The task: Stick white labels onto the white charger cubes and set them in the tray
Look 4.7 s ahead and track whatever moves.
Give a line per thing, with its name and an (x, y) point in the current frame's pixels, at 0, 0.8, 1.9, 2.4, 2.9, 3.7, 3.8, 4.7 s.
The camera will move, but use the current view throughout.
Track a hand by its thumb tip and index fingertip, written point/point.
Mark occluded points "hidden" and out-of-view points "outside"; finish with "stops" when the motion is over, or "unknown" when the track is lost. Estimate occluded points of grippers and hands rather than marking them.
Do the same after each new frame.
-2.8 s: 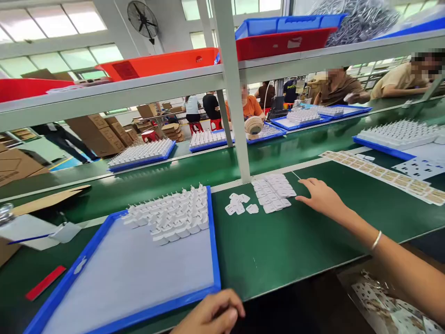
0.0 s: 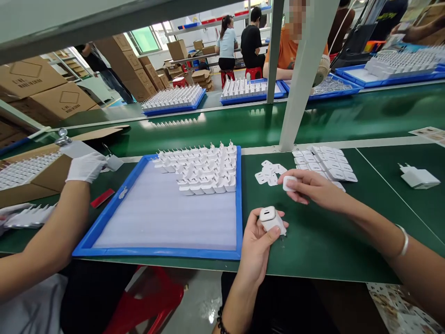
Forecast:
white charger cube: (272, 221) (273, 234) (276, 231) (276, 231) (277, 232) (283, 238) stops
white printed label: (289, 183) (285, 222) (281, 226) (282, 227) (285, 230) (291, 236) (291, 237) (287, 240)
left hand: (283, 225)/(272, 213) (278, 237)/(277, 236) (287, 241)/(277, 222) (290, 243)/(278, 222) (293, 243)/(283, 228) (302, 254)/(290, 235) stops
right hand: (281, 183)/(284, 187) (281, 219)/(274, 220) (278, 222)/(267, 224) (276, 224)/(270, 230) (279, 229)/(275, 225) (286, 236)/(292, 230) (286, 235)/(292, 229) (281, 245)/(287, 231)

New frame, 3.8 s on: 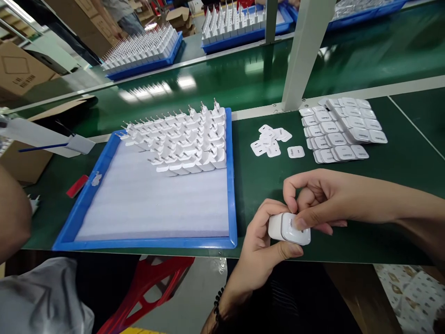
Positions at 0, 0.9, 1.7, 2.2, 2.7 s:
white charger cube: (284, 228) (284, 231) (272, 256) (285, 254) (280, 239)
white printed label: (296, 229) (290, 232) (272, 255) (288, 255) (282, 237)
left hand: (308, 251)/(293, 221) (307, 253)/(295, 221) (310, 275)/(292, 265) (280, 240)/(311, 254) (284, 235)/(301, 227)
right hand: (289, 230)/(297, 217) (282, 242)/(290, 218) (268, 197)/(277, 206) (267, 186)/(277, 199) (269, 172)/(277, 178)

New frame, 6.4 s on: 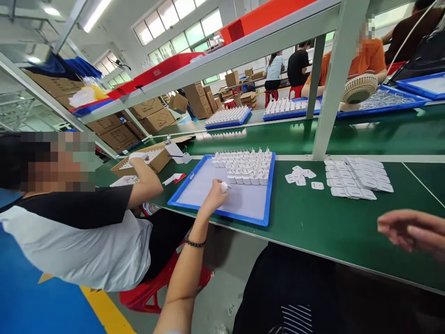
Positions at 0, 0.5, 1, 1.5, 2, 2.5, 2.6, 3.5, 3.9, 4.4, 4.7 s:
white charger cube: (224, 187) (220, 172) hidden hidden hidden hidden hidden hidden hidden hidden hidden
white charger cube: hidden hidden outside outside (308, 201) (293, 189) (292, 188) (297, 193) stops
white printed label: (317, 186) (317, 186) (317, 186) (317, 186) (318, 183) (319, 181) (319, 181) (313, 187) (312, 186) (301, 200) (300, 201)
left hand: (231, 189)/(226, 183) (228, 172)/(222, 159) unknown

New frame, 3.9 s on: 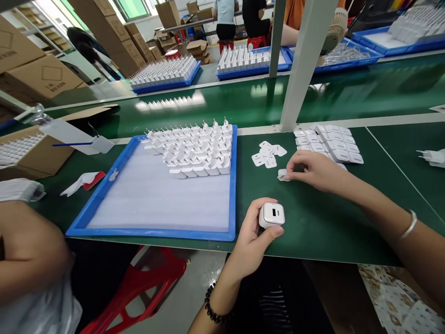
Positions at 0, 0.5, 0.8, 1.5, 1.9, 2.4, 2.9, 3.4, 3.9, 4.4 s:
white charger cube: (271, 216) (270, 216) (271, 216) (273, 218) (275, 219) (276, 221) (277, 221) (268, 225) (258, 236) (258, 227)
white printed label: (284, 174) (279, 210) (277, 210) (280, 214) (281, 215) (283, 217) (283, 219) (270, 224) (259, 235) (259, 225)
left hand: (282, 225)/(275, 205) (279, 225)/(277, 204) (280, 225)/(277, 205) (284, 229)/(281, 208) (287, 230)/(285, 210) (288, 231)/(288, 215) (289, 231)/(287, 216) (285, 237)/(279, 218) (271, 232)/(267, 232) (260, 225)/(268, 219)
right hand: (282, 175)/(291, 176) (277, 209)/(285, 207) (275, 210)/(284, 209) (276, 215)/(286, 213) (276, 216)/(287, 214) (277, 218)/(288, 216) (277, 218)/(288, 216) (276, 182)/(275, 190) stops

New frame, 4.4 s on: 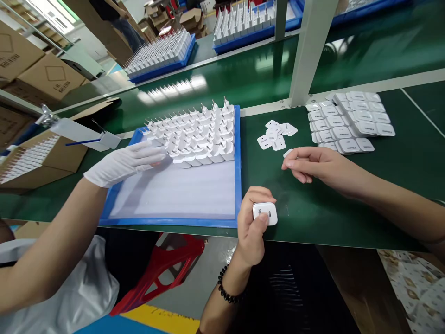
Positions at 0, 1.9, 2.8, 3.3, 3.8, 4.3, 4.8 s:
white charger cube: hidden outside (270, 207) (278, 206) (277, 205) (280, 208) (275, 202)
white printed label: (288, 153) (288, 153) (290, 155) (290, 173) (290, 183) (293, 170) (284, 199)
left hand: (266, 213)/(275, 206) (246, 190)/(247, 173) (295, 217)/(281, 199) (298, 214)/(280, 196) (288, 215)/(276, 197) (296, 220)/(282, 196) (283, 216)/(270, 198)
right hand: (282, 163)/(286, 173) outside (291, 161)/(288, 157) (283, 165)/(290, 176) (286, 180)/(283, 178) (289, 168)/(295, 169) (279, 197)/(290, 199)

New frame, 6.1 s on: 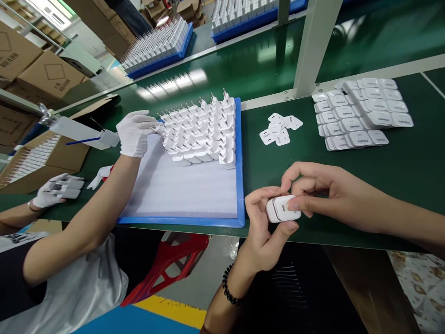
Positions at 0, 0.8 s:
white printed label: (287, 208) (294, 213)
left hand: (294, 224)/(273, 194) (305, 234)/(283, 200)
right hand: (282, 203)/(287, 198) (286, 217)/(301, 202)

